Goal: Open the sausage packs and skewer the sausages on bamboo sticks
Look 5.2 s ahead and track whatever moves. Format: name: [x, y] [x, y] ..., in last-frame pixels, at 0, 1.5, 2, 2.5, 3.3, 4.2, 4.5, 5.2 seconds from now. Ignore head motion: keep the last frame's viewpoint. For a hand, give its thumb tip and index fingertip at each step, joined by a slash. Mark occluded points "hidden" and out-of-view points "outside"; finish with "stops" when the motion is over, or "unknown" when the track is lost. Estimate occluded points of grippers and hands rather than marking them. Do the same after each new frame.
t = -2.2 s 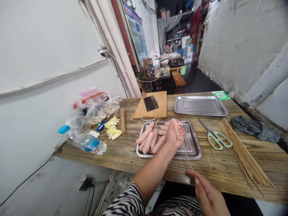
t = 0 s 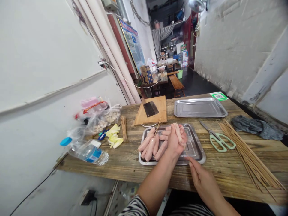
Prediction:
pink sausage: [178, 133] [177, 132] [178, 132] [179, 132] [181, 133] [183, 134] stops
bamboo skewer: [186, 156] [188, 162] [189, 162] [188, 159] [187, 157] [189, 155] [191, 157] [194, 157]
left hand: [172, 123]/[181, 126] [171, 123]/[180, 122] [172, 123]/[181, 123] [173, 123]/[183, 123] [175, 123]/[185, 124] [179, 124]/[185, 124] stops
right hand: [191, 164]/[184, 158] [193, 176]/[187, 172] [191, 170]/[185, 167] [190, 168]/[181, 165] [188, 162]/[183, 159] [189, 160]/[185, 159] [194, 163]/[190, 159] [195, 164]/[192, 161]

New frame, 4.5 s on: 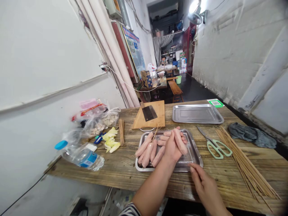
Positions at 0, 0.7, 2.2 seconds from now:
left hand: [174, 129]/[180, 128] [176, 129]/[184, 134] [169, 127]/[178, 135]

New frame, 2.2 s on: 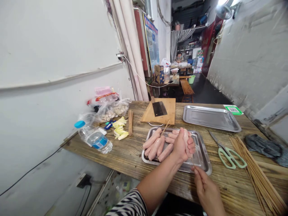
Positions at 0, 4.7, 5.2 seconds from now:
pink sausage: [186, 141] hidden [153, 137]
pink sausage: [173, 136] [173, 136] [186, 142]
left hand: [181, 127]/[189, 136] [172, 130]/[171, 131] [181, 145]/[182, 145]

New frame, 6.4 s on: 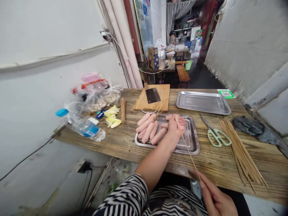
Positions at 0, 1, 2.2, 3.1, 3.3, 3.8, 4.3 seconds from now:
left hand: [176, 114]/[178, 116] [175, 114]/[179, 114] [175, 114]/[180, 113] [177, 114]/[182, 113] [178, 113]/[182, 113] stops
right hand: [201, 187]/[195, 172] [200, 189]/[195, 173] [200, 190]/[194, 172] [199, 189]/[193, 172] [197, 187]/[191, 171] [198, 180]/[191, 168] [195, 174]/[189, 164]

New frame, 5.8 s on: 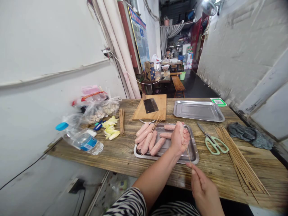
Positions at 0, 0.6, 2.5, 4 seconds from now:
right hand: [192, 172]/[186, 164] [190, 167]/[185, 160] [189, 158]/[187, 155] [188, 156]/[185, 155]

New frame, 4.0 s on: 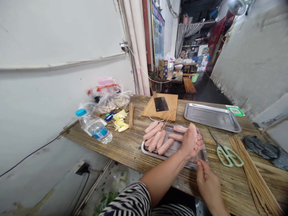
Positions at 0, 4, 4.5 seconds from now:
pink sausage: [194, 136] [167, 137] [167, 137]
bamboo skewer: [198, 157] [170, 125] [170, 125]
pink sausage: [166, 146] [183, 131] [184, 132]
left hand: [191, 125]/[197, 130] [180, 122]/[186, 124] [181, 123]/[186, 125]

